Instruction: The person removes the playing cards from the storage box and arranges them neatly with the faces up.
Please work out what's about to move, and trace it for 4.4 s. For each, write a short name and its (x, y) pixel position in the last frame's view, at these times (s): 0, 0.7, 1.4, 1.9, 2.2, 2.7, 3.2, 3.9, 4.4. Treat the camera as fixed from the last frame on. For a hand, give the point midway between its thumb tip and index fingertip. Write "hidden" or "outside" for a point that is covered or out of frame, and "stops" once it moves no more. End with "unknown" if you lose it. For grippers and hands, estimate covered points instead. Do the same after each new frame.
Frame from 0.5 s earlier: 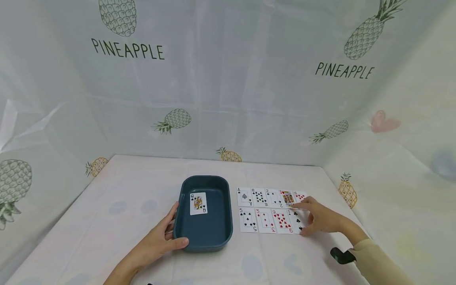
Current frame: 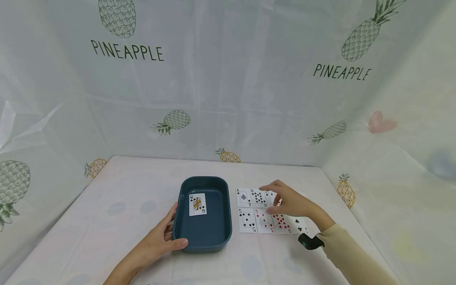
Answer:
queen of spades playing card: (197, 204) (197, 204) (198, 204) (198, 204) (198, 203) (199, 203) (198, 201) (231, 189) (287, 200)
right hand: (265, 203) (200, 189) (194, 200) (195, 204) (195, 205) (194, 205) (195, 204) (229, 193) (288, 204)

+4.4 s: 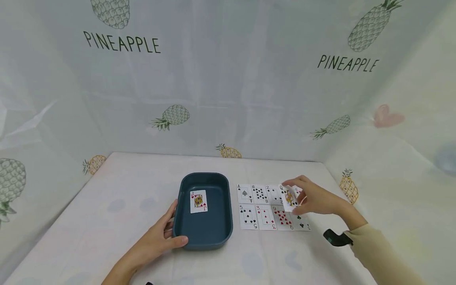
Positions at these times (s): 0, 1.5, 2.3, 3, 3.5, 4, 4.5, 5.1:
queen of spades playing card: (289, 198) (316, 219) stops
right hand: (290, 201) (317, 225) (274, 193) (196, 190) (191, 199) (194, 204) stops

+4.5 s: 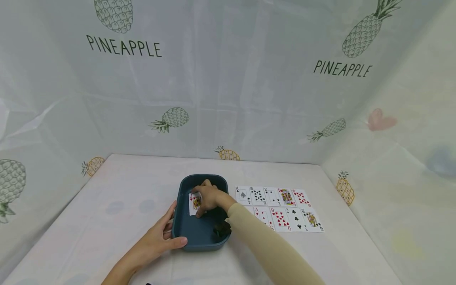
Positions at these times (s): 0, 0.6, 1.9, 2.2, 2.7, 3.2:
jack of hearts playing card: (197, 203) (197, 204) (266, 198) (294, 205) (327, 214) (329, 218)
right hand: (192, 207) (192, 207) (265, 201) (293, 208) (327, 219) (328, 222)

